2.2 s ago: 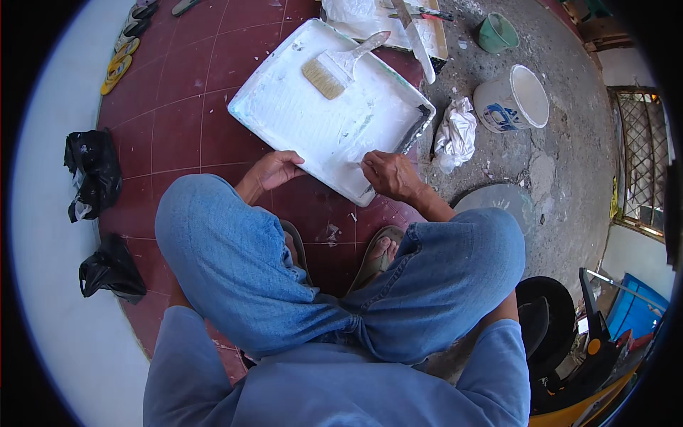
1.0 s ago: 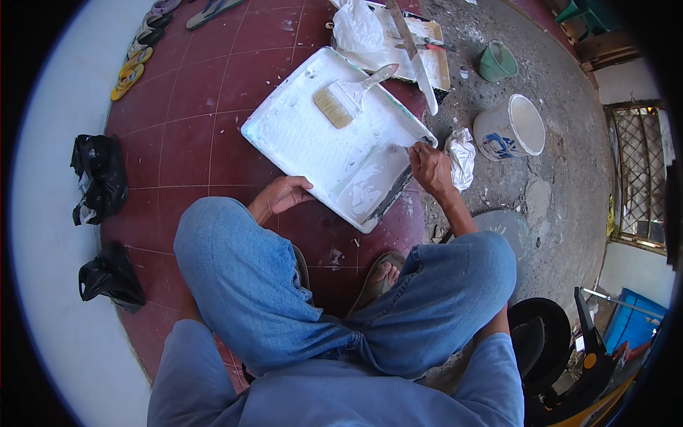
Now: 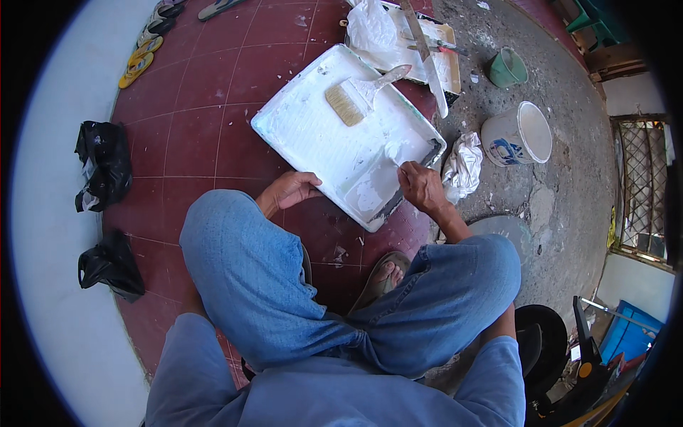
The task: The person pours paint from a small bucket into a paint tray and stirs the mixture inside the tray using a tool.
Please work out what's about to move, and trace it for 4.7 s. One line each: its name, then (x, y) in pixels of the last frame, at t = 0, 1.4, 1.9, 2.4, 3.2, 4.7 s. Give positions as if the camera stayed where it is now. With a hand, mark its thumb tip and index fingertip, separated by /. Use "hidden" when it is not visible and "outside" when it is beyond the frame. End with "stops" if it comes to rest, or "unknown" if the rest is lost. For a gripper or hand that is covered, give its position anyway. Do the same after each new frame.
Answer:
small paint-covered stirring tool: (394, 162) (391, 185) (365, 194) (380, 193) (379, 181) (417, 157)
right hand: (403, 169)/(406, 169) (400, 198)/(404, 198) (378, 194)/(380, 193) (393, 193)/(395, 192) (395, 181)/(397, 181) (427, 155)/(430, 157)

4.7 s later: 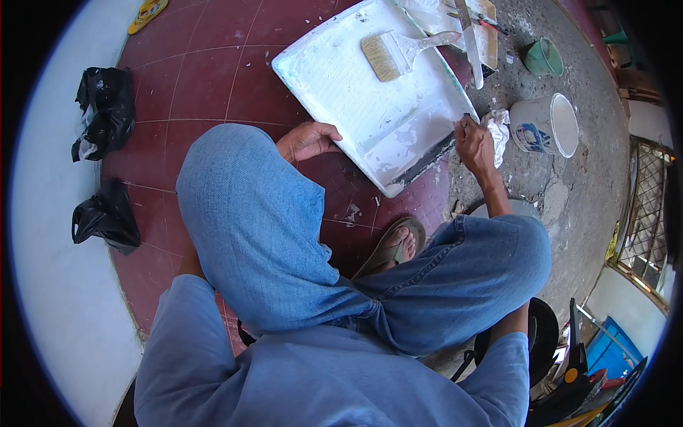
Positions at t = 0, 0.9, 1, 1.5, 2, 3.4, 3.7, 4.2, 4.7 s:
white paint tray: (378, 94) (380, 92) (382, 91) (393, 73) (396, 72) (399, 71) stops
small paint-covered stirring tool: (448, 122) (404, 145) (414, 136) (408, 141) (394, 133) (440, 122) (429, 132) (463, 113) (449, 110)
left hand: (340, 134)/(352, 122) (342, 128)/(354, 116) (343, 126)/(356, 114) (350, 103)/(362, 95) (356, 102)/(357, 104) (359, 97)/(361, 97) stops
right hand: (458, 122)/(462, 124) (418, 145)/(422, 146) (426, 137)/(430, 139) (417, 139)/(420, 139) (407, 130)/(407, 130) (449, 123)/(451, 126) (444, 133)/(446, 135) (470, 116)/(471, 120) (463, 115)/(465, 119)

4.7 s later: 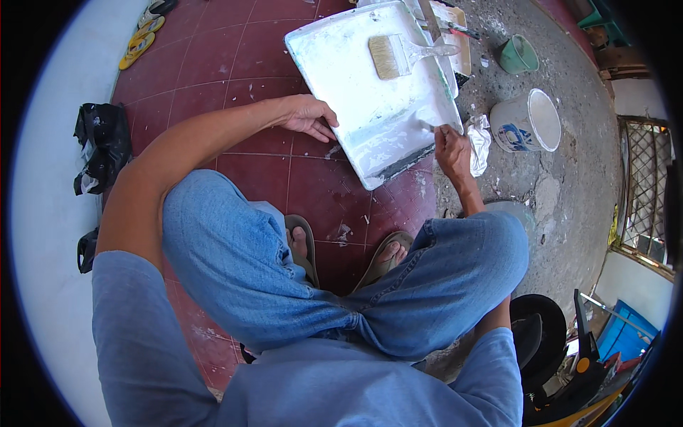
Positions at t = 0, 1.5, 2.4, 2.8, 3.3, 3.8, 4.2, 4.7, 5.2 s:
small paint-covered stirring tool: (427, 126) (433, 126) (402, 134) (367, 162) (422, 134) (440, 128) (424, 138) (373, 171) (416, 139)
right hand: (440, 128)/(443, 132) (439, 128)/(443, 132) (411, 136)/(416, 140) (379, 161)/(383, 161) (430, 138)/(434, 139) (446, 133)/(448, 136) (429, 142)/(432, 145) (385, 176)/(387, 174) (427, 136)/(428, 139)

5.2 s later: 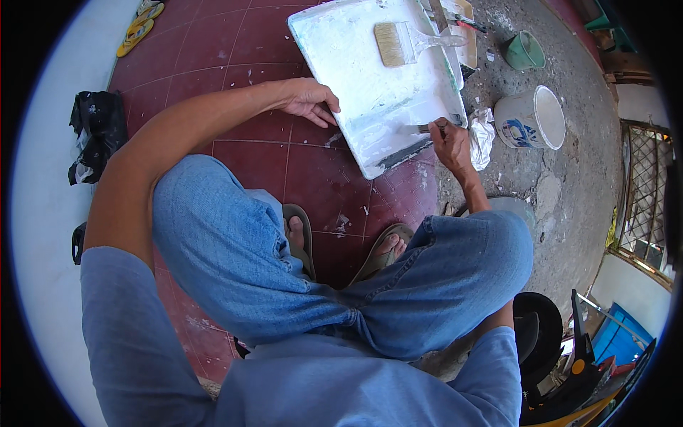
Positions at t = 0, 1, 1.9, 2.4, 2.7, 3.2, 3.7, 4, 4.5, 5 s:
small paint-covered stirring tool: (420, 128) (416, 120) (404, 146) (436, 115) (395, 133) (385, 159) (375, 156) (422, 136) (431, 126) (443, 109)
right hand: (431, 125)/(433, 128) (425, 125)/(428, 127) (418, 148)/(420, 149) (443, 117)/(446, 119) (404, 137)/(409, 139) (395, 160)/(398, 159) (388, 157)/(391, 157) (435, 135)/(437, 138) (446, 128)/(448, 130) (450, 114)/(453, 117)

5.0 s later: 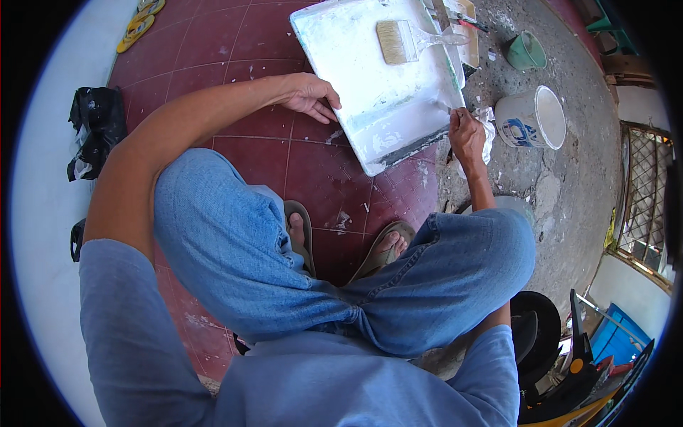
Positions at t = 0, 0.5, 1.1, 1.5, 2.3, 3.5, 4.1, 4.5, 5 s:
small paint-covered stirring tool: (444, 108) (435, 117) (381, 135) (419, 134) (430, 123) (420, 125) (436, 114) (451, 109) (433, 120)
right hand: (451, 113)/(454, 115) (446, 119)/(449, 119) (394, 140)/(398, 142) (432, 133)/(435, 135) (441, 123)/(444, 125) (437, 122)/(440, 124) (452, 114)/(453, 116) (460, 110)/(460, 111) (448, 117)/(451, 120)

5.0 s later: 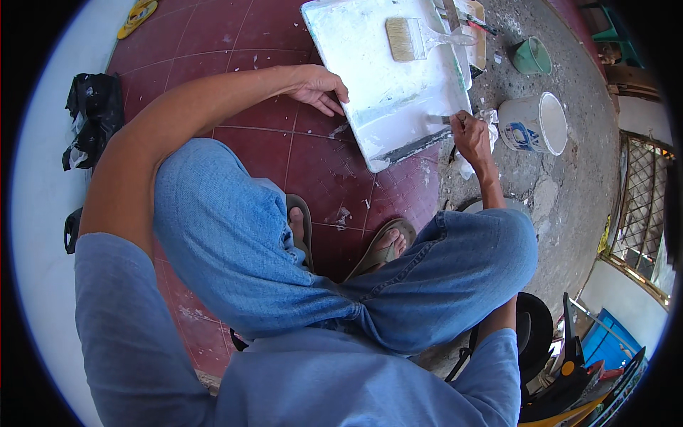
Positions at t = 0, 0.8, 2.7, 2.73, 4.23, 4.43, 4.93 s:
small paint-covered stirring tool: (440, 120) (400, 138) (431, 120) (436, 116) (459, 124) (455, 135) (461, 158)
right hand: (455, 118)/(457, 120) (406, 138)/(409, 139) (448, 120)/(451, 123) (452, 118)/(454, 121) (474, 143)/(472, 132) (477, 162)/(468, 144) (485, 192)/(477, 170)

